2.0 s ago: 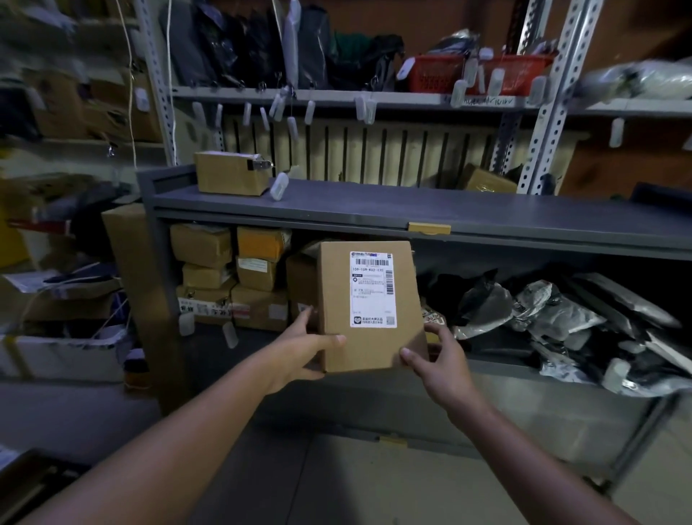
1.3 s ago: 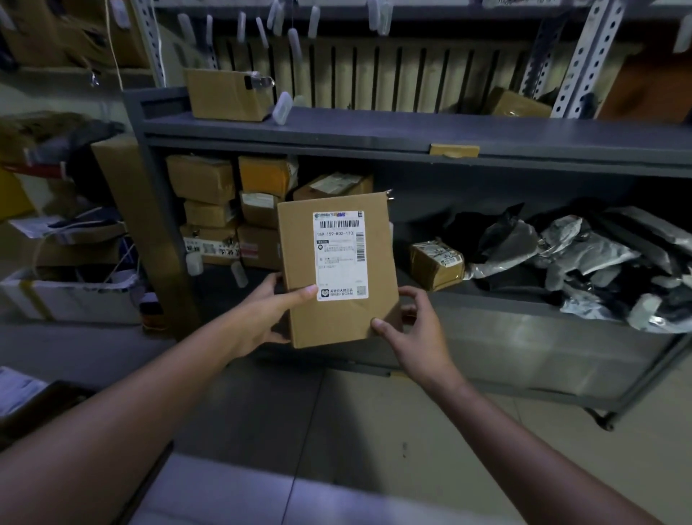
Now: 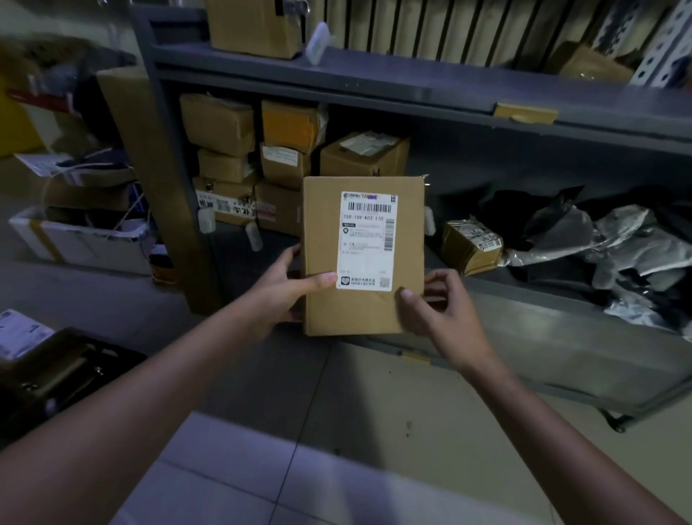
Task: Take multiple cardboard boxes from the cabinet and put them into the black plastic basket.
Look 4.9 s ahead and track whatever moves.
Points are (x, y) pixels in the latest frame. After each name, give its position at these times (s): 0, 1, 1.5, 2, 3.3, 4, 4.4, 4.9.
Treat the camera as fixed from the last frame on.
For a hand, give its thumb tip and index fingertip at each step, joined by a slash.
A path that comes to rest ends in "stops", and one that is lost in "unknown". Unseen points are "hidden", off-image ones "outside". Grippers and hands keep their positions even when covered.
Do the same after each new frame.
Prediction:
wide flat cardboard box with white label: (363, 255) (366, 304) (356, 302) (352, 291) (367, 309) (345, 358) (353, 355) (347, 263)
left hand: (338, 278)/(306, 244) (321, 330)/(321, 282) (291, 303)/(260, 244) (315, 279)/(294, 272) (281, 256)/(278, 264) (334, 301)/(329, 291) (332, 304)/(328, 321) (311, 259)/(324, 272)
right hand: (405, 290)/(420, 282) (417, 272)/(411, 294) (401, 299)/(408, 295) (395, 309)/(399, 302) (419, 295)/(411, 287) (396, 325)/(379, 303) (404, 287)/(394, 290) (380, 299)/(397, 268)

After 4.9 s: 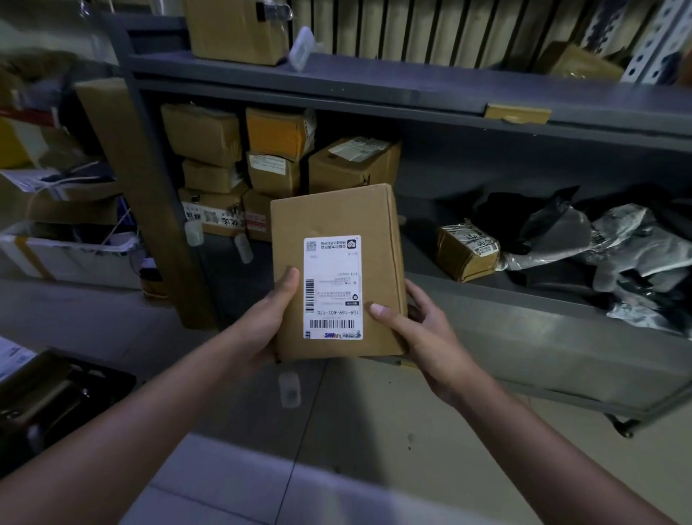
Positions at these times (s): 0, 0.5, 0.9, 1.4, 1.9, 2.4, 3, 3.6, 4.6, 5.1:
wide flat cardboard box with white label: (337, 274) (329, 282) (256, 269) (62, 285) outside outside outside outside outside outside
left hand: (299, 272)/(315, 284) (294, 301)/(291, 295) (210, 284)/(202, 271) outside outside outside outside outside outside outside
right hand: (373, 312)/(391, 277) (367, 305)/(382, 275) (288, 268)/(297, 254) (83, 267)/(100, 259) outside outside outside outside outside outside

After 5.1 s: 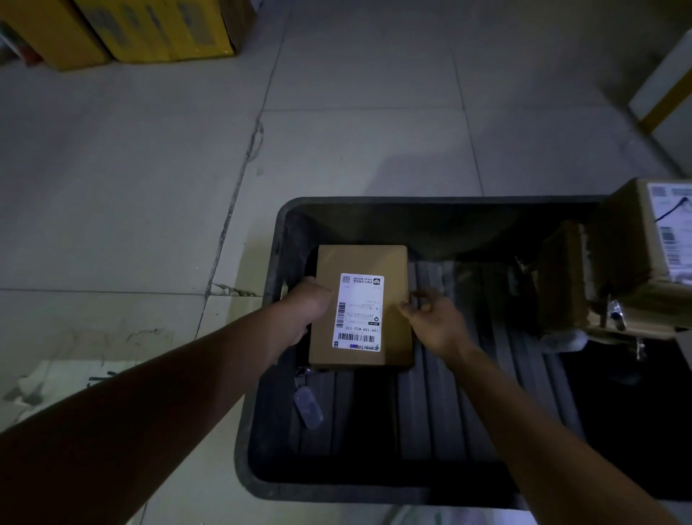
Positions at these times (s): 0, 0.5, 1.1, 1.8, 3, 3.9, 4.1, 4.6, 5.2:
left hand: (329, 292)/(336, 290) (350, 234)/(346, 246) unknown
right hand: (401, 301)/(408, 294) (445, 264)/(451, 246) unknown

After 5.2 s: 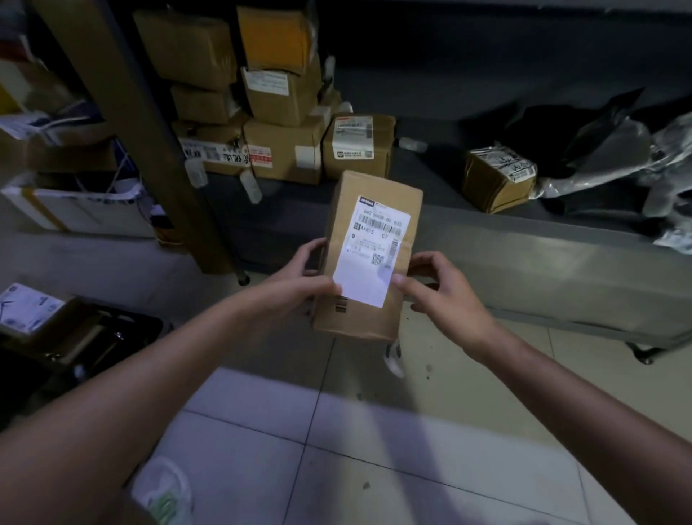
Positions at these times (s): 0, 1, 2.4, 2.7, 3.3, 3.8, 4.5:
long cardboard box with white label: (368, 255) (367, 270) (356, 265) (368, 262) (350, 259) (362, 249) (388, 261)
left hand: (341, 289)/(330, 240) (339, 294)/(315, 212) (361, 314)/(356, 216) (347, 283)/(333, 212) (285, 225)/(299, 252) (295, 243)/(309, 254) (360, 314)/(338, 284)
right hand: (392, 274)/(402, 261) (388, 289)/(436, 204) (368, 296)/(411, 237) (380, 294)/(418, 236) (415, 301)/(421, 224) (419, 277)/(429, 218) (397, 265)/(434, 239)

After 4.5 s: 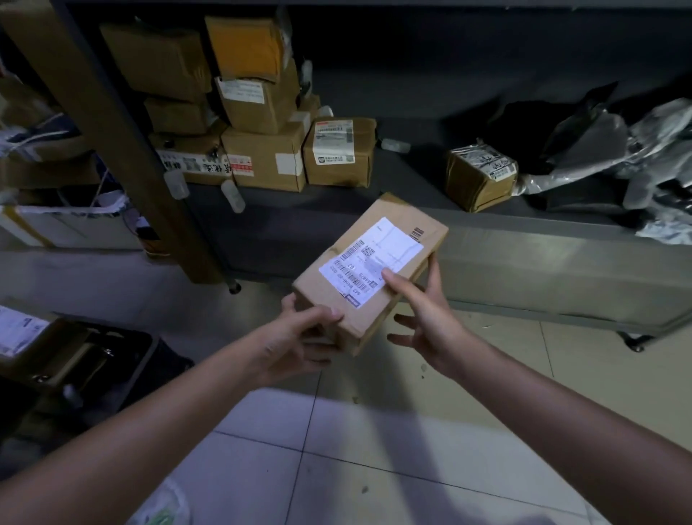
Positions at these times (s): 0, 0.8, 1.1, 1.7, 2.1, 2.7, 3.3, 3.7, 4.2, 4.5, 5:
long cardboard box with white label: (370, 268) (326, 290) (288, 291) (52, 280) outside outside outside outside outside outside outside
left hand: (343, 323)/(323, 292) (286, 272)/(284, 254) (245, 279)/(245, 264) (25, 277)/(43, 260) outside outside outside outside outside outside outside
right hand: (378, 272)/(417, 243) (343, 281)/(347, 256) (313, 263)/(305, 254) (114, 246)/(114, 234) outside outside outside outside outside outside outside

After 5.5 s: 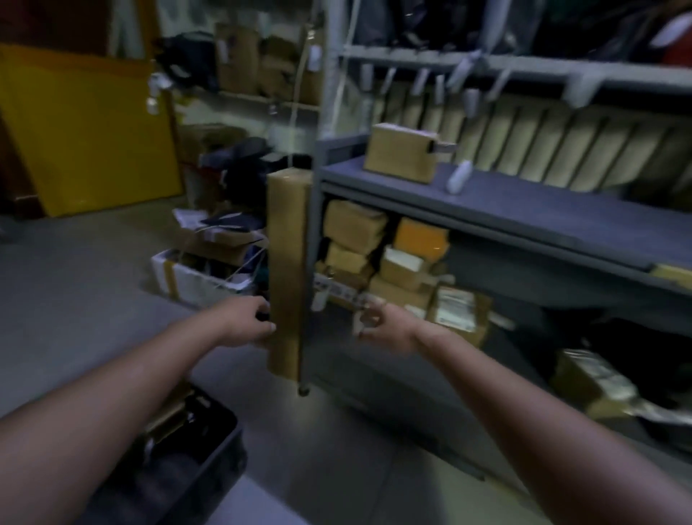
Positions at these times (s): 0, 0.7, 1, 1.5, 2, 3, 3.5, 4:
small square cardboard box with red-marked label: (460, 314) (460, 314) (467, 312) (472, 314) (477, 332) (491, 415) (478, 432) (486, 485)
left hand: (275, 325)/(269, 311) (453, 326)/(437, 327) (451, 321)/(444, 312) (443, 322)/(440, 323) (447, 325)/(448, 316) (460, 421)/(449, 403) (446, 443)/(432, 409) outside/(439, 445)
right hand: (356, 335)/(361, 325) (492, 334)/(491, 333) (487, 312)/(492, 326) (485, 316)/(495, 326) (499, 315)/(494, 338) (532, 445)/(538, 433) (521, 469)/(535, 463) outside/(540, 521)

